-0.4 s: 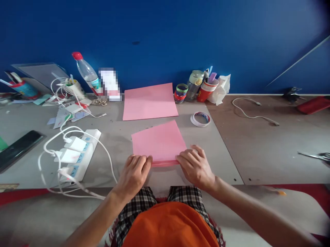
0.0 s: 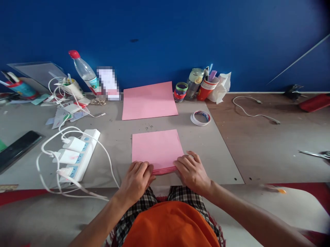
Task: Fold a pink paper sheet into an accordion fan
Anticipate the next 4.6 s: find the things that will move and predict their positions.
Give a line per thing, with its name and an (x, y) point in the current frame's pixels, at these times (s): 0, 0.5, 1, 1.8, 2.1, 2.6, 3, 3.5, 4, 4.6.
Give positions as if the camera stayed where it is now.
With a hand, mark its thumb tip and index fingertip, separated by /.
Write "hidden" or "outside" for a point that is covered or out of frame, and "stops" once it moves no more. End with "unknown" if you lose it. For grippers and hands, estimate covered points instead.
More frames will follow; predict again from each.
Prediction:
left hand: (153, 174)/(154, 166) (149, 173)/(152, 173) (148, 174)/(152, 176) (149, 172)/(151, 177) (150, 170)/(151, 175) (149, 170)/(151, 170) (149, 171)/(153, 172) (151, 185)/(152, 173) (145, 187)/(147, 174) (139, 187)/(141, 172)
right hand: (180, 166)/(173, 165) (174, 174)/(169, 170) (171, 172)/(172, 177) (170, 172)/(169, 175) (171, 169)/(168, 170) (168, 167)/(168, 166) (168, 167)/(169, 168) (173, 179)/(168, 173) (183, 180)/(177, 170) (188, 180)/(181, 170)

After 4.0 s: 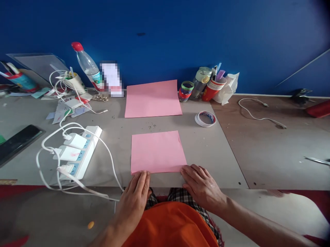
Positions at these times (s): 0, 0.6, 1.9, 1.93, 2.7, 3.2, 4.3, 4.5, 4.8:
pleated pink paper sheet: (157, 152) (158, 152) (158, 153) (158, 153) (158, 208) (157, 190) stops
left hand: (147, 187)/(150, 174) (141, 187)/(144, 172) (150, 175)/(152, 173) (151, 175)/(152, 173) (145, 191)/(145, 194) (148, 163)/(150, 167) (146, 169)/(149, 174) (146, 172)/(151, 172) (145, 176)/(153, 168)
right hand: (186, 182)/(180, 172) (191, 182)/(184, 171) (186, 166)/(187, 171) (186, 166)/(187, 171) (190, 188)/(192, 192) (171, 164)/(170, 166) (170, 171)/(171, 174) (172, 173)/(170, 174) (176, 176)/(168, 169)

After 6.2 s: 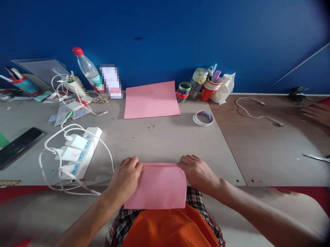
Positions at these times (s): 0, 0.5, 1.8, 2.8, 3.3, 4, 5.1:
pleated pink paper sheet: (157, 185) (157, 186) (155, 188) (154, 188) (154, 189) (154, 115) (155, 153)
left hand: (136, 168)/(140, 172) (145, 165)/(147, 167) (146, 167)/(149, 167) (146, 165)/(149, 167) (147, 164)/(149, 167) (138, 104)/(141, 106) (144, 172)/(151, 172)
right hand: (187, 169)/(183, 173) (180, 164)/(178, 166) (170, 167)/(170, 166) (170, 166)/(168, 165) (170, 166)/(169, 166) (172, 100)/(169, 103) (173, 169)/(171, 172)

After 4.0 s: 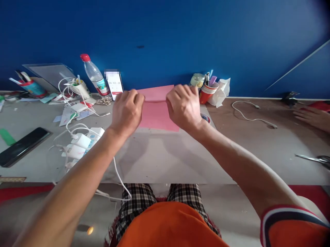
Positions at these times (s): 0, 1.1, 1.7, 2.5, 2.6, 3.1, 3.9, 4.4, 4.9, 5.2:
pleated pink paper sheet: (155, 115) (155, 152) (155, 155) stops
left hand: (140, 105)/(143, 107) (145, 170)/(151, 169) (145, 175)/(151, 174) (146, 174)/(150, 176) (146, 172)/(150, 175) (145, 168)/(149, 172) (143, 172)/(148, 176) (149, 185)/(150, 174) (146, 186)/(144, 173) (145, 186)/(144, 172)
right hand: (171, 102)/(168, 104) (172, 167)/(170, 170) (173, 173)/(171, 175) (173, 172)/(171, 176) (172, 171)/(171, 174) (172, 168)/(171, 170) (173, 172)/(172, 175) (177, 179)/(169, 173) (184, 178)/(176, 173) (188, 177)/(180, 173)

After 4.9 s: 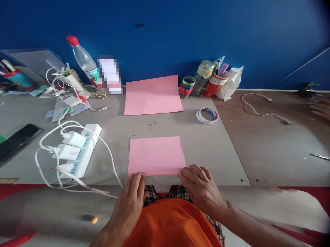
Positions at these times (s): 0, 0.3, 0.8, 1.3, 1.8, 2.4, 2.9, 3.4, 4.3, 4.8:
pleated pink paper sheet: (156, 156) (156, 156) (156, 156) (156, 156) (156, 156) (157, 157) (156, 157) (157, 167) (157, 188) (160, 186)
left hand: (146, 189)/(145, 175) (146, 189)/(145, 175) (145, 189)/(144, 176) (170, 191)/(171, 175) (158, 191)/(163, 176) (151, 184)/(156, 173) (150, 179)/(155, 175) (152, 178)/(154, 183) (150, 163)/(151, 168) (151, 161)/(153, 167)
right hand: (188, 181)/(179, 175) (193, 180)/(184, 175) (193, 180)/(183, 175) (193, 180)/(183, 175) (193, 180)/(183, 175) (179, 177)/(171, 173) (171, 176)/(169, 176) (174, 179)/(175, 182) (170, 164)/(169, 164) (170, 162)/(168, 164)

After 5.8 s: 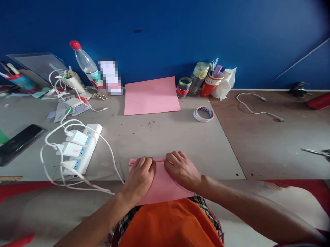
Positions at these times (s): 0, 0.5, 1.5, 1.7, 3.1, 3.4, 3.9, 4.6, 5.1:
pleated pink paper sheet: (160, 180) (160, 180) (160, 180) (160, 180) (161, 179) (161, 177) (153, 124) (155, 147) (155, 150)
left hand: (150, 168)/(155, 165) (152, 174)/(155, 163) (145, 174)/(139, 163) (145, 174)/(140, 163) (147, 159)/(150, 158) (146, 157)/(149, 158) (135, 116)/(138, 117) (146, 159)/(151, 158) (149, 161)/(152, 161)
right hand: (169, 163)/(169, 166) (171, 166)/(166, 163) (180, 165)/(172, 162) (187, 164)/(177, 161) (176, 159)/(173, 156) (176, 153)/(173, 152) (173, 111)/(167, 112) (175, 162)/(170, 156) (167, 165)/(165, 161)

